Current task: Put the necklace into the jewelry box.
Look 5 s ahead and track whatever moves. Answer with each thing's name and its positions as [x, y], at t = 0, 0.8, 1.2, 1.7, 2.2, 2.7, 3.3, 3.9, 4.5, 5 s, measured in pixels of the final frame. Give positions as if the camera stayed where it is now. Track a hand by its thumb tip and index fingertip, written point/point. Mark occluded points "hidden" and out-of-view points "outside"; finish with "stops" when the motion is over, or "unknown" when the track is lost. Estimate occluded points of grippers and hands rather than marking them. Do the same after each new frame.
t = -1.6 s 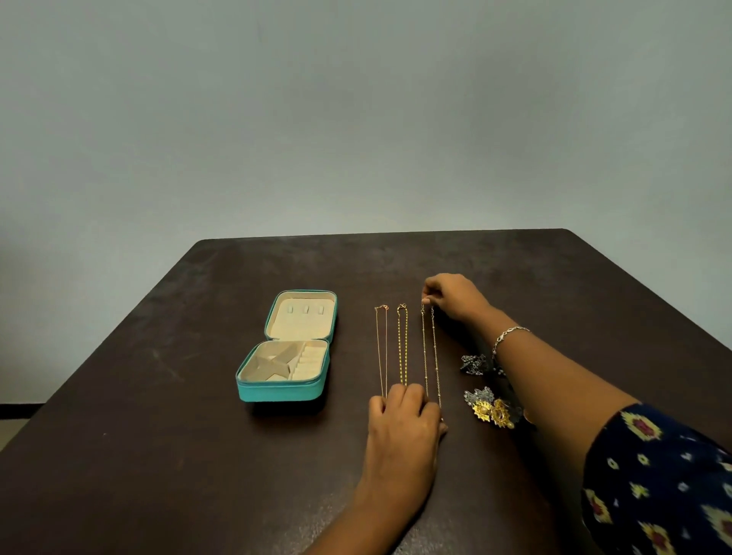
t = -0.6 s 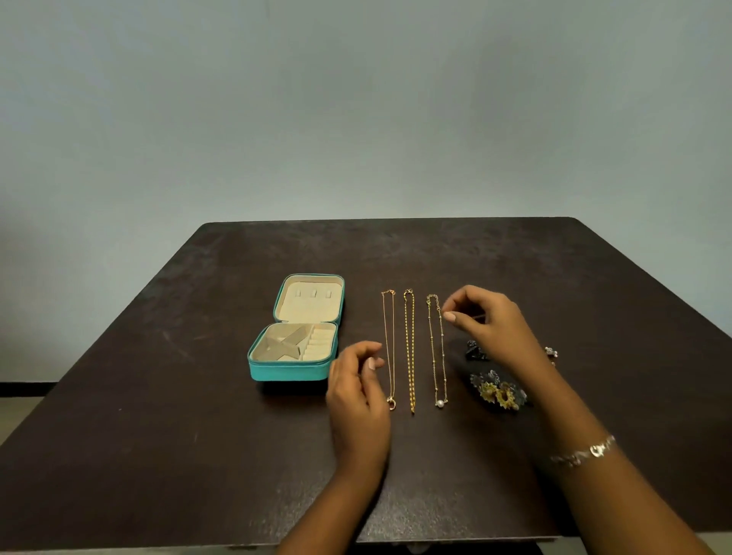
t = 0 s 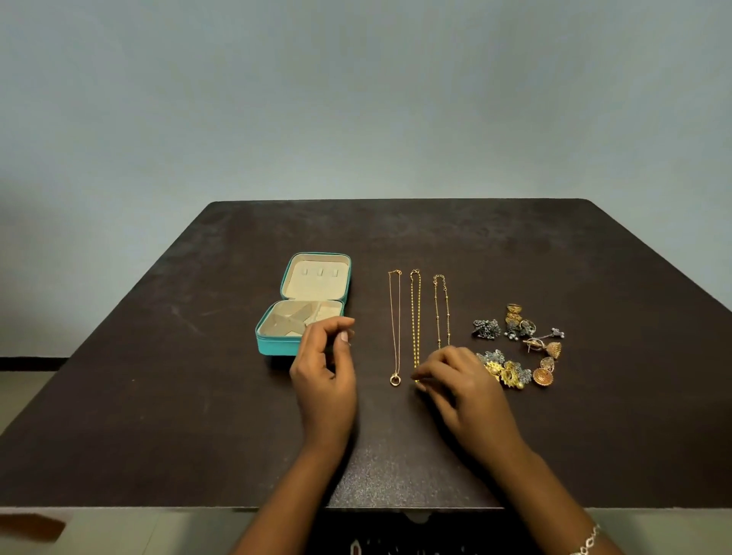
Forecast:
thin rose-gold necklace with ring pendant: [396, 326] [396, 326] [398, 318] [401, 317] [397, 299] [394, 291] [405, 284] [388, 281] [408, 317] [426, 312]
left hand: [339, 331]/[352, 320] [386, 259]/[389, 256] [396, 273]/[396, 270] [395, 256]/[389, 259] [392, 220]/[395, 228] [402, 201]/[404, 211] [412, 177]/[414, 185] [377, 187]/[387, 193] [403, 251]/[406, 241] [435, 274]/[434, 282]
right hand: [420, 377]/[416, 375] [404, 396]/[397, 385] [405, 396]/[400, 387] [404, 394]/[405, 392] [401, 396]/[395, 392] [399, 396]/[398, 395] [419, 380]/[408, 374] [411, 354]/[420, 341] [441, 302]/[427, 284] [437, 309]/[426, 274]

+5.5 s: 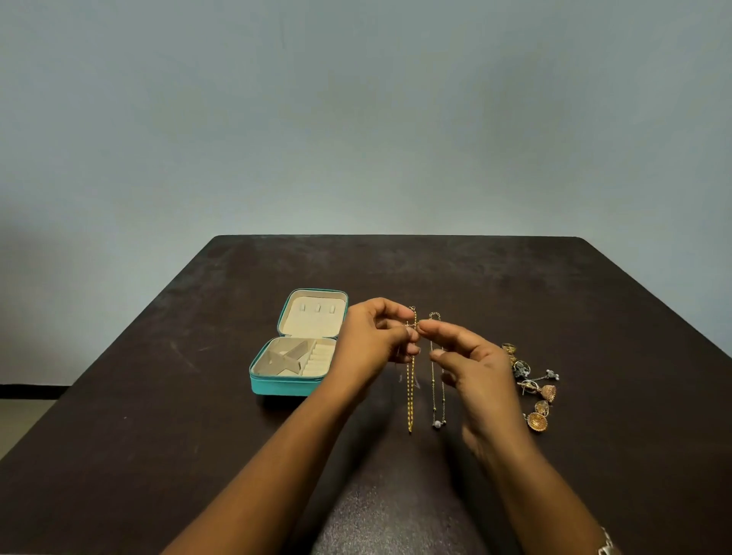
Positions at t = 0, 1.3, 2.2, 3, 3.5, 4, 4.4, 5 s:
thin rose-gold necklace with ring pendant: [409, 357] [406, 344] [365, 297] [364, 289] [329, 287] [309, 307] [315, 312] [317, 315]
left hand: [409, 331]/[414, 318] [392, 324]/[402, 330] [333, 300]/[343, 302] [282, 319]/[282, 323] [280, 311]/[283, 305] [284, 310]/[287, 299] stops
right hand: [428, 351]/[415, 321] [454, 348]/[433, 330] [367, 258]/[367, 258] [357, 252]/[357, 257] [325, 251]/[322, 253] [302, 269]/[301, 273] [304, 273]/[305, 274] [314, 301]/[312, 287]

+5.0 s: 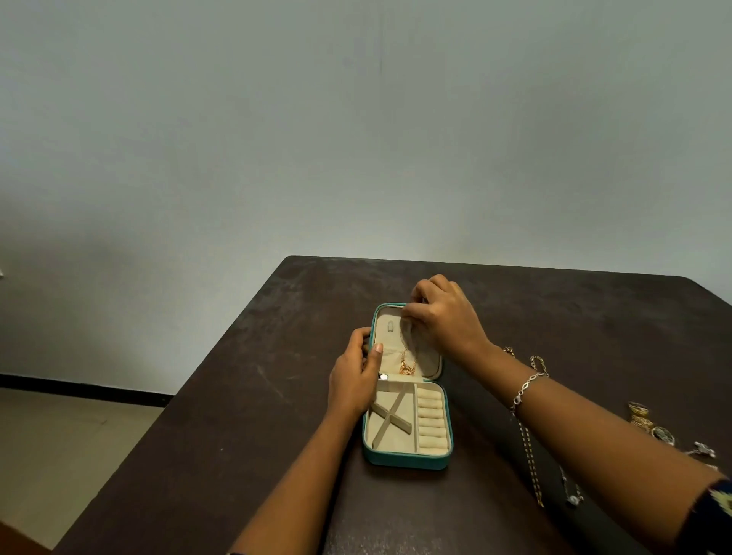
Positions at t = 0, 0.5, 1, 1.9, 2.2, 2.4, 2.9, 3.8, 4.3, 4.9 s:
gold beaded chain necklace: [525, 435] [525, 435] [525, 435] [525, 435] [525, 435] [525, 435] [525, 435] [525, 413] [526, 406] [525, 378]
teal jewelry box: [407, 387] [408, 386] [408, 385] [412, 393] [417, 394] [420, 396] [442, 397] stops
left hand: [381, 342]/[380, 331] [381, 344]/[381, 331] [381, 344]/[378, 328] [376, 345]/[374, 331] [372, 346]/[372, 333] [372, 346]/[373, 334] [360, 332]/[360, 328] [506, 347]/[506, 341] [500, 334]/[504, 339] [488, 288]/[497, 289]
right hand: [409, 337]/[409, 321] [408, 327]/[407, 309] [419, 311]/[414, 304] [478, 350]/[469, 342] [524, 411]/[520, 406] [553, 457]/[539, 451] [549, 498]/[539, 489] [543, 493]/[540, 499] [545, 488]/[546, 493] [549, 485]/[553, 469]

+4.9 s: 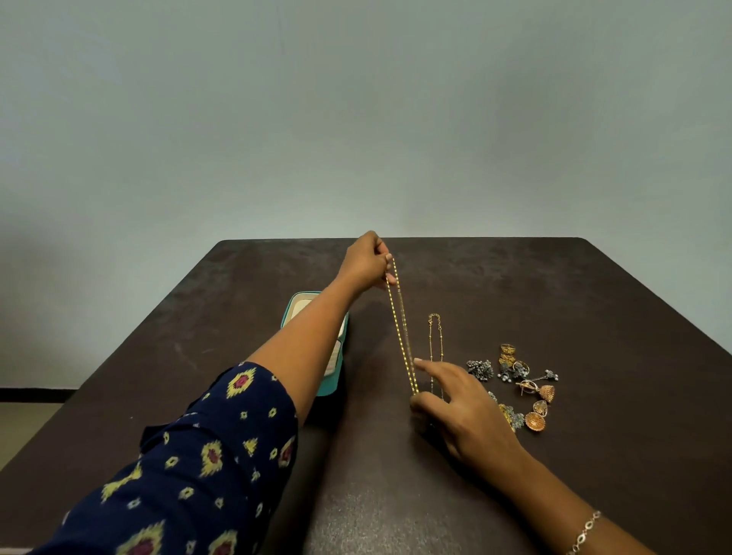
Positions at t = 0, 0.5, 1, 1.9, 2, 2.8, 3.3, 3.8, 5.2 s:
gold beaded chain necklace: [401, 330] [394, 330] [393, 334] [439, 356] [440, 354] [435, 368] [441, 364] [424, 351] [412, 331]
left hand: [381, 255]/[384, 255] [368, 250]/[373, 249] [364, 254]/[366, 253] [424, 318]/[441, 325] [431, 320]/[445, 327] [445, 324]/[452, 319] [455, 322]/[469, 318] [403, 317]/[399, 317] [273, 309]/[270, 312]
right hand: [419, 416]/[419, 401] [414, 416]/[413, 407] [428, 418]/[415, 413] [456, 359]/[447, 329] [454, 360]/[445, 327] [467, 360]/[442, 331] [437, 384]/[431, 377] [475, 379]/[457, 362] [418, 295]/[412, 299]

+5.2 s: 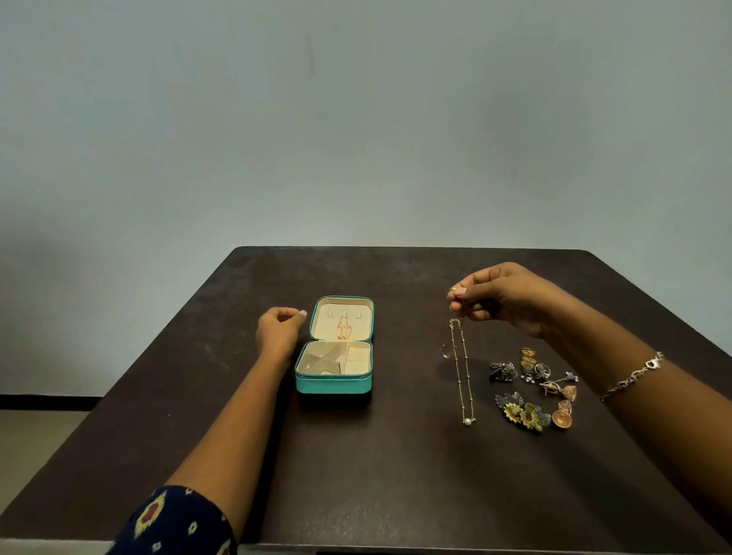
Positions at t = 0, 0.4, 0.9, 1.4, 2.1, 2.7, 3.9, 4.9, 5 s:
gold beaded chain necklace: [450, 331] [421, 322] [358, 303] [325, 321] [325, 325] [325, 324] [330, 328] stops
teal jewelry box: [339, 347] [339, 347] [339, 349] [337, 346] [334, 346] [332, 344] [337, 350] [354, 346] [354, 346]
left hand: [303, 312]/[299, 315] [318, 329]/[312, 321] [318, 325]/[315, 311] [312, 313]/[317, 311] [311, 312]/[318, 313] [312, 311]/[319, 310] [314, 312]/[319, 314] [423, 273]/[425, 270] [445, 291]/[448, 289]
right hand: [454, 297]/[450, 300] [426, 292]/[424, 297] [366, 270]/[361, 274] [323, 287]/[319, 292] [328, 301]/[323, 292] [329, 308]/[326, 290] [438, 378]/[432, 382] [474, 428]/[462, 420] [473, 428]/[463, 423]

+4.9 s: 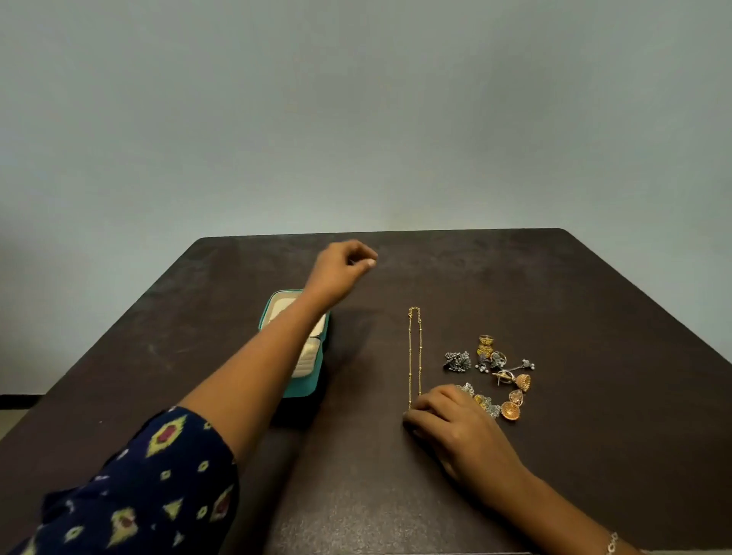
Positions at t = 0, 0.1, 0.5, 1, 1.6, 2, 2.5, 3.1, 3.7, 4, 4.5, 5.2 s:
gold necklace with pearl pendant: [415, 358] [415, 358] [414, 360] [412, 363] [408, 342] [417, 344] [441, 367] [449, 373] [452, 377] [450, 361] [429, 349] [426, 351]
left hand: [371, 261]/[375, 257] [397, 279]/[401, 277] [406, 304]/[408, 301] [412, 304]/[411, 308] [392, 273]/[395, 272] [405, 275]/[412, 274] [440, 316]/[449, 321] [466, 340]/[469, 339] [475, 346]/[476, 332] [468, 326]/[477, 317] [412, 305]/[415, 303] [395, 352]/[395, 347]
right hand: [416, 424]/[406, 416] [415, 424]/[407, 418] [421, 424]/[410, 424] [422, 425]/[418, 430] [419, 428]/[413, 428] [451, 398]/[442, 386] [472, 361]/[469, 340] [480, 381]/[461, 340] [464, 382]/[466, 334] [455, 389]/[454, 349] [460, 385]/[451, 381] [456, 333]/[447, 334]

